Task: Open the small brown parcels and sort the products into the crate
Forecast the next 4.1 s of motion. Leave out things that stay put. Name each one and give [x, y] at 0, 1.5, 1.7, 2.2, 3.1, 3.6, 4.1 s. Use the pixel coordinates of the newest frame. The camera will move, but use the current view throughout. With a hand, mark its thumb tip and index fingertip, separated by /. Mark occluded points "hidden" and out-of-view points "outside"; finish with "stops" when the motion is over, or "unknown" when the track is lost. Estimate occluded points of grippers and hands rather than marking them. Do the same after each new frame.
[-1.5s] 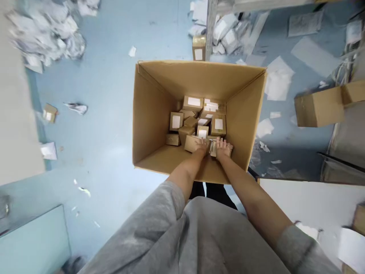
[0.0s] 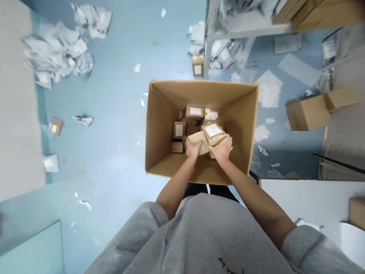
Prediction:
small brown parcel with white label: [198, 142] [327, 243] [321, 232] [324, 225] [318, 224] stops
long brown taped parcel with white label: [214, 134] outside outside [320, 258] outside outside [317, 269]
left hand: [201, 141]/[189, 136] [328, 262]/[329, 258] [310, 244]/[316, 243] [315, 252]/[347, 245] [307, 267]/[337, 264] outside/[330, 253] [319, 263]/[310, 244]
right hand: [208, 144]/[226, 134] outside [320, 272]/outside [301, 262]/outside outside outside outside

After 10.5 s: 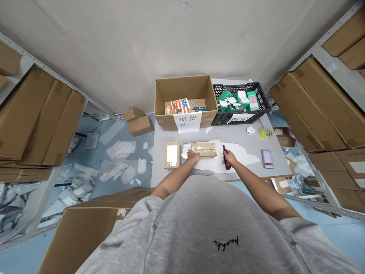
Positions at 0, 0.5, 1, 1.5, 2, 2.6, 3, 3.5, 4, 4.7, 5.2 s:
red and black utility knife: [226, 158] [221, 156] [220, 155] [217, 156] [217, 157] [215, 157] [211, 159] [220, 151] [220, 152] [221, 160] [222, 158]
left hand: [199, 153]/[190, 149] [211, 149]/[210, 142] [212, 150]/[208, 143] [212, 149]/[208, 143] [212, 148]/[208, 143] [212, 148]/[208, 143] [211, 147]/[208, 146] [212, 151]/[209, 143] [215, 158]/[212, 150] stops
right hand: [223, 152]/[223, 154] [214, 152]/[219, 153] [218, 151]/[219, 152] [216, 151]/[215, 153] [215, 152]/[215, 154] [214, 151]/[214, 154] [212, 152]/[211, 155] [214, 149]/[218, 151] [217, 146]/[218, 148] [220, 157]/[219, 152] unknown

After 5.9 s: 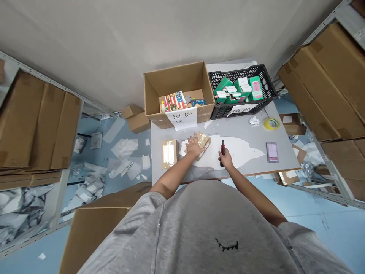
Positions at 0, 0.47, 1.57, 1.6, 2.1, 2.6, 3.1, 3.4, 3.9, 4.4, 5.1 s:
red and black utility knife: [222, 152] [215, 154] [214, 154] [213, 155] [211, 155] [210, 155] [214, 148] [214, 148] [217, 157] stops
left hand: [205, 148]/[197, 135] [202, 144]/[198, 133] [207, 148]/[205, 140] [207, 148]/[205, 140] [207, 148]/[204, 140] [206, 147]/[204, 141] [208, 152]/[208, 144] [209, 160]/[206, 150] stops
right hand: [219, 152]/[220, 151] [206, 156]/[213, 153] [213, 150]/[212, 152] [212, 150]/[211, 153] [210, 150]/[209, 154] [210, 151]/[209, 153] [209, 148]/[212, 147] [209, 147]/[212, 147] [216, 156]/[215, 150] stops

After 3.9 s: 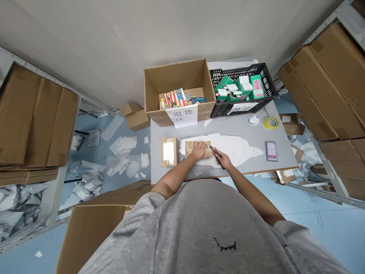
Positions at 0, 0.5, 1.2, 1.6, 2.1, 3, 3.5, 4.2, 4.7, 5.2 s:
long brown taped parcel with white label: [198, 149] [197, 149] [198, 148] [199, 147] [198, 145] [203, 149] [203, 143] stops
red and black utility knife: [217, 155] [215, 155] [216, 154] [226, 156] [223, 147] [224, 145] [224, 146] [208, 142] [202, 142] [214, 141]
left hand: [211, 157]/[206, 149] [210, 158]/[207, 150] [210, 156]/[207, 151] [204, 154]/[199, 142] [195, 154]/[192, 145] [194, 138]/[192, 143] [201, 146]/[188, 145] [195, 146]/[192, 145] [191, 147]/[190, 145] [191, 146]/[190, 145]
right hand: [215, 154]/[215, 149] [214, 155]/[214, 150] [215, 155]/[214, 150] [226, 157]/[229, 149] [218, 153]/[220, 143] [213, 149]/[215, 144] [222, 143]/[223, 142] [208, 145]/[205, 141] [203, 144]/[197, 142] [212, 142]/[208, 141]

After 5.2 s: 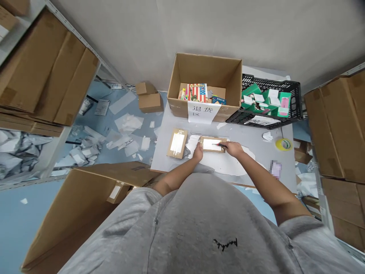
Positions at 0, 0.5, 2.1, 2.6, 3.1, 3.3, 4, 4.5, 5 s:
red and black utility knife: [224, 146] [212, 144] [248, 152] [239, 150] [231, 147] [227, 146] [223, 148] [231, 145] [228, 142]
left hand: [201, 144]/[198, 142] [201, 145]/[199, 142] [200, 147]/[199, 146] [213, 144]/[213, 135] [219, 141]/[219, 133] [219, 141]/[219, 134] [220, 139]/[218, 135] [221, 144]/[222, 137] [222, 152]/[219, 142]
right hand: [223, 147]/[218, 144] [211, 146]/[208, 141] [247, 152]/[246, 150] unknown

